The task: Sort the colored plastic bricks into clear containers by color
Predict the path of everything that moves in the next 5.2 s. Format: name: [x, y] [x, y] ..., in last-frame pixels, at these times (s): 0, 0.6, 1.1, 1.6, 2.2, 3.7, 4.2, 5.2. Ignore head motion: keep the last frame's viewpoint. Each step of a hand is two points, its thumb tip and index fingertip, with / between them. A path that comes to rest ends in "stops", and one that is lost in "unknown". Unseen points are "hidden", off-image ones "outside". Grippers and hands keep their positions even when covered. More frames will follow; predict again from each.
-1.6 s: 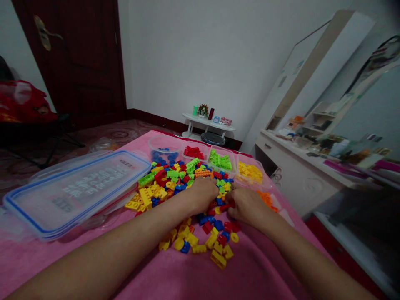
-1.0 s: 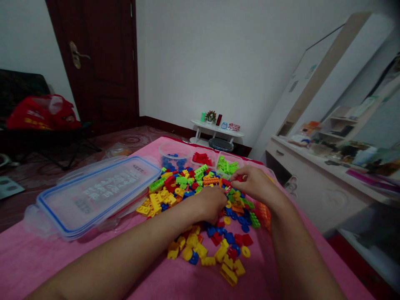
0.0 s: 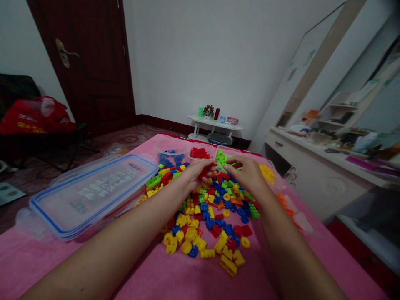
handful of red bricks: [206, 177] [200, 167] [205, 170] [200, 149] [205, 152] hidden hidden hidden
flat green brick: hidden hidden [224, 161] [236, 160] hidden hidden hidden hidden
long orange brick: [209, 175] [209, 175] [209, 175] [209, 175] [215, 183] [250, 163] [250, 158] hidden
left hand: [213, 161]/[214, 163] [206, 158]/[207, 158] [207, 158]/[213, 164] [209, 130]/[207, 132] [212, 177]/[214, 181] [208, 187]/[212, 188] stops
right hand: [225, 166]/[225, 163] [220, 182]/[217, 177] [220, 163]/[219, 159] [229, 159]/[227, 158] [217, 187]/[212, 180] [252, 165]/[253, 164] [252, 160]/[253, 160] [294, 149]/[296, 144]

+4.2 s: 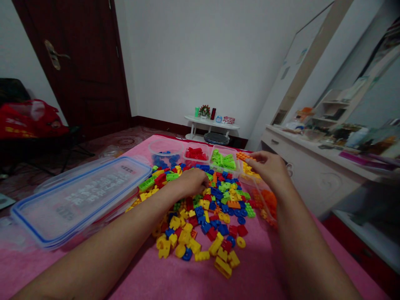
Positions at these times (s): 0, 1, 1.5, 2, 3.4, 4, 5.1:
right hand: [246, 159]/[247, 158] [287, 146]/[289, 141] [263, 150]/[261, 147] unknown

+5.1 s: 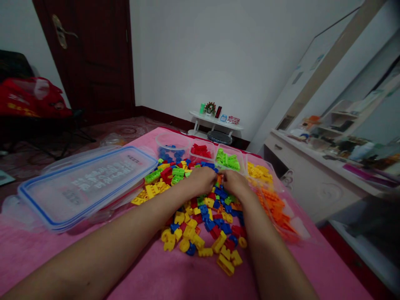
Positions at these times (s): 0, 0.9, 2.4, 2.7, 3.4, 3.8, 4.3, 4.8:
orange brick: [219, 179] [224, 177] [287, 158] hidden hidden hidden hidden hidden
bunch of green bricks: hidden hidden hidden hidden [197, 174] [199, 171] [215, 167] [229, 159]
left hand: [212, 181]/[215, 181] [213, 179]/[215, 177] [220, 157]/[224, 157] [219, 161]/[222, 161] [193, 181]/[204, 175] [201, 177]/[204, 173] [213, 155]/[212, 155] [200, 155]/[200, 157]
right hand: [225, 182]/[218, 173] [226, 181]/[229, 178] [271, 152]/[273, 152] unknown

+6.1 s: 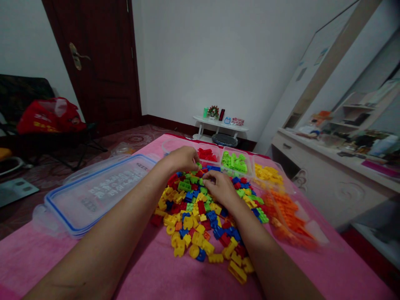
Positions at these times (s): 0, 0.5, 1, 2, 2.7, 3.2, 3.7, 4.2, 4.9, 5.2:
bunch of green bricks: [199, 170] [217, 172] [235, 152] hidden hidden hidden hidden hidden hidden hidden
small red bricks: hidden hidden hidden hidden [235, 195] [214, 168] [212, 171] hidden hidden hidden
left hand: [198, 169]/[198, 166] [220, 166]/[225, 157] [215, 159]/[216, 159] [223, 193]/[223, 193] [239, 203]/[232, 196] [222, 162]/[223, 162] [215, 163]/[219, 164] [217, 181]/[221, 182] [223, 173]/[221, 174] [226, 170]/[219, 174]
right hand: [205, 181]/[202, 180] [219, 162]/[214, 162] [247, 140]/[238, 145] [246, 182]/[244, 182] [247, 175]/[248, 169] [243, 185]/[243, 184] [227, 169]/[223, 168] [230, 185]/[229, 182] [227, 182]/[225, 180] [220, 188]/[220, 186]

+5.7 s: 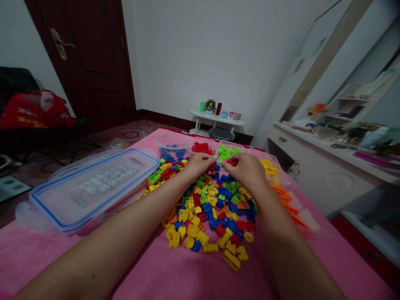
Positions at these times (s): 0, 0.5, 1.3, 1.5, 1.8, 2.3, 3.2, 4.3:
handful of blue bricks: hidden hidden hidden hidden [208, 174] [200, 154] [210, 165] hidden
left hand: [219, 154]/[217, 164] [210, 143]/[212, 145] [203, 171]/[210, 170] [203, 170]/[209, 170] [200, 164]/[206, 164] [201, 150]/[202, 146] [215, 156]/[217, 159] [214, 170]/[219, 165]
right hand: [224, 163]/[227, 163] [235, 148]/[232, 147] [223, 197]/[218, 186] [222, 193]/[220, 186] [207, 178]/[202, 173] [197, 180]/[193, 176] [219, 156]/[221, 146] [230, 185]/[228, 180]

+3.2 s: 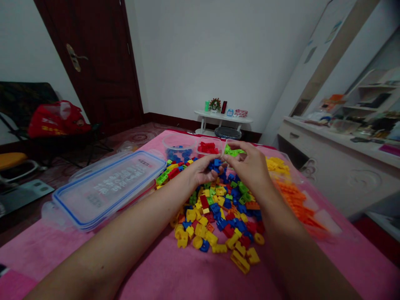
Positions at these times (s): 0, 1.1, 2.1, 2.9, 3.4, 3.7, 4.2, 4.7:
handful of blue bricks: [216, 165] hidden hidden hidden [227, 163] [223, 164] [216, 163] [195, 125]
left hand: [221, 155]/[223, 158] [221, 170]/[226, 165] [218, 181]/[218, 178] [217, 179]/[218, 175] [227, 158]/[228, 163] [224, 155]/[229, 161] [224, 156]/[224, 158] [201, 128]/[199, 126]
right hand: [225, 156]/[227, 145] [238, 185]/[236, 180] [235, 183]/[230, 177] [234, 190]/[230, 188] [230, 163]/[229, 161] [226, 164]/[224, 153] [227, 163]/[227, 158] [215, 183]/[214, 183]

